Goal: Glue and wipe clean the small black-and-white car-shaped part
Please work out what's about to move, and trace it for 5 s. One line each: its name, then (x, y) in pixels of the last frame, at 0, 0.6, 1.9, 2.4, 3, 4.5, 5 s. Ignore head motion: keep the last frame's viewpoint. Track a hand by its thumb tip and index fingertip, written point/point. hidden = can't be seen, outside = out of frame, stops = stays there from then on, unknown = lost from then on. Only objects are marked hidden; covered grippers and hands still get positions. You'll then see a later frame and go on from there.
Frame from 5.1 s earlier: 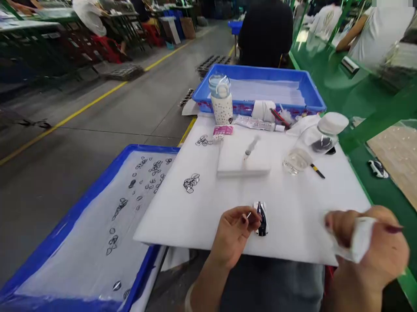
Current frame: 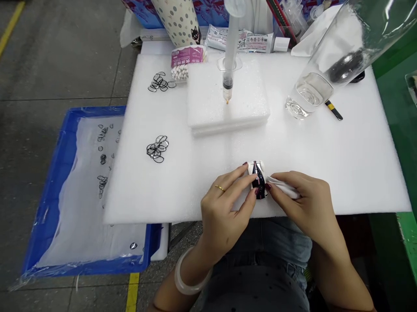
black-and-white car-shaped part: (258, 179) (258, 180) (260, 184) (260, 181) outside stops
black-and-white car-shaped part: outside outside outside outside outside (263, 175) (263, 173)
white wiping cloth: (283, 187) (287, 185) (326, 159) (326, 159) (326, 159) hidden hidden
glue syringe with orange tip: (231, 54) (231, 54) (231, 54) (231, 54) (231, 54) hidden (330, 151)
left hand: (252, 186)/(256, 176) (253, 187)/(258, 168) (259, 184)/(261, 172) (227, 176)/(231, 160) (237, 185)/(237, 181) (268, 183)/(254, 168) (266, 180)/(255, 167)
right hand: (271, 184)/(268, 180) (276, 185)/(274, 181) (291, 182)/(284, 177) (260, 182)/(259, 152) outside unknown

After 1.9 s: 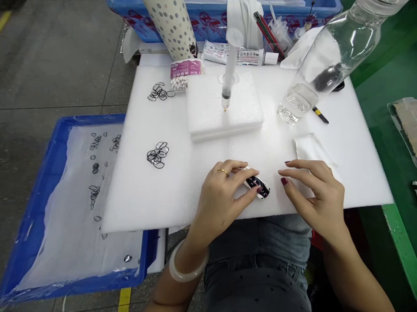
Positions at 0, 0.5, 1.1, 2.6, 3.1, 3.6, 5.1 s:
black-and-white car-shaped part: (257, 185) (258, 182) outside outside outside outside hidden
black-and-white car-shaped part: (415, 188) (415, 188) (415, 188) (256, 179) stops
glue syringe with orange tip: (230, 71) (230, 71) (230, 71) hidden (317, 149) (319, 88) (219, 83)
left hand: (257, 185)/(259, 173) (228, 177)/(230, 163) (237, 186)/(236, 182) (265, 182)/(252, 170) stops
right hand: (286, 181)/(279, 176) (258, 183)/(256, 155) outside (272, 144)/(277, 173) (371, 93)/(306, 178) (280, 79)/(305, 115) (191, 73)/(215, 102)

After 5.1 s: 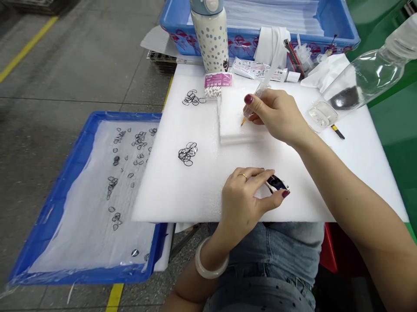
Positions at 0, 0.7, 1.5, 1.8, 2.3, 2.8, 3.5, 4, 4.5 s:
black-and-white car-shaped part: (276, 184) (274, 184) (273, 185) (274, 188) (274, 187) (273, 187) (273, 185) (276, 188) (269, 190)
glue syringe with orange tip: (257, 97) (263, 112) (347, 161) (331, 156) (330, 157) (338, 160) (344, 163) (299, 121) (265, 88)
left hand: (287, 187)/(276, 172) (286, 188)/(275, 173) (286, 187)/(275, 177) (289, 192)/(275, 173) (289, 190)/(275, 175) (289, 190)/(275, 174) (289, 190)/(277, 172) (289, 201)/(276, 174) (275, 198)/(277, 179)
right hand: (241, 89)/(248, 112) (242, 125)/(238, 129) (343, 152)/(346, 183) (335, 142)/(334, 172) (362, 139)/(335, 173) (324, 131)/(340, 174) (326, 155)/(343, 178) unknown

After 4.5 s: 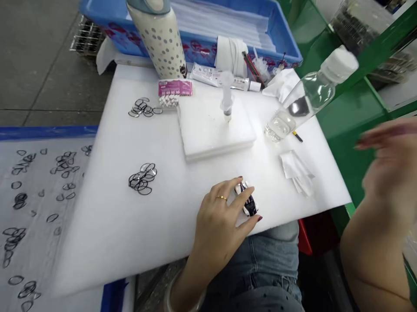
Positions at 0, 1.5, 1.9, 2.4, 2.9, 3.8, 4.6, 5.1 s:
white wiping cloth: (297, 172) (309, 191) (284, 195) (290, 196) (312, 167) (335, 136) (337, 101) (342, 46)
clear plastic bottle with white cap: (308, 97) (308, 97) (308, 97) (308, 97) (308, 97) (349, 113) (322, 105) (294, 97)
left hand: (254, 209)/(252, 190) (269, 197)/(288, 215) (263, 191)/(261, 185) (287, 192)/(284, 201) (152, 183)/(158, 174) (157, 187)/(177, 175) (188, 186)/(194, 188) (241, 220)/(240, 207)
right hand: (325, 148)/(315, 160) (329, 194)/(334, 202) (302, 189)/(293, 189) (291, 198)/(282, 202) unknown

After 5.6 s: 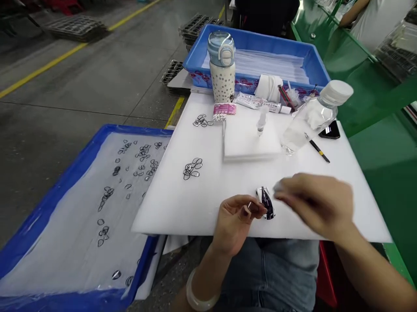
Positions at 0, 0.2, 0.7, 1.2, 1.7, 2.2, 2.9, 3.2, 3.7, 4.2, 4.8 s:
white wiping cloth: (279, 187) (264, 205) (257, 210) (288, 202) (281, 204) (281, 203) (281, 205) (282, 205) (282, 204) (281, 204) (279, 215)
small black-rimmed oval piece: (250, 206) (250, 208) (260, 208) (268, 207) (269, 204) stops
right hand: (292, 183)/(289, 184) (264, 211)/(257, 209) (275, 221)/(266, 221) (295, 203)/(287, 203) (277, 204)/(274, 203) (276, 202)/(275, 202) (276, 202)/(275, 202) (278, 204)/(276, 203) (274, 205)/(275, 204) (273, 204)/(275, 203) (281, 219)/(275, 212)

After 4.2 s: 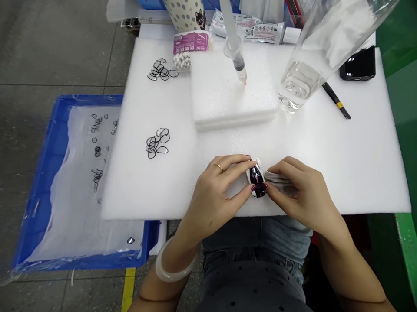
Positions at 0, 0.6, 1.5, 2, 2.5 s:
white wiping cloth: (277, 179) (274, 192) (324, 164) stops
left hand: (251, 182)/(258, 163) (255, 190)/(262, 166) (258, 192)/(261, 166) (257, 191)/(260, 166) (243, 196)/(237, 153)
right hand: (265, 182)/(268, 180) (276, 199)/(267, 193) (288, 196)/(275, 181) (265, 205)/(260, 188) (254, 186)/(250, 158)

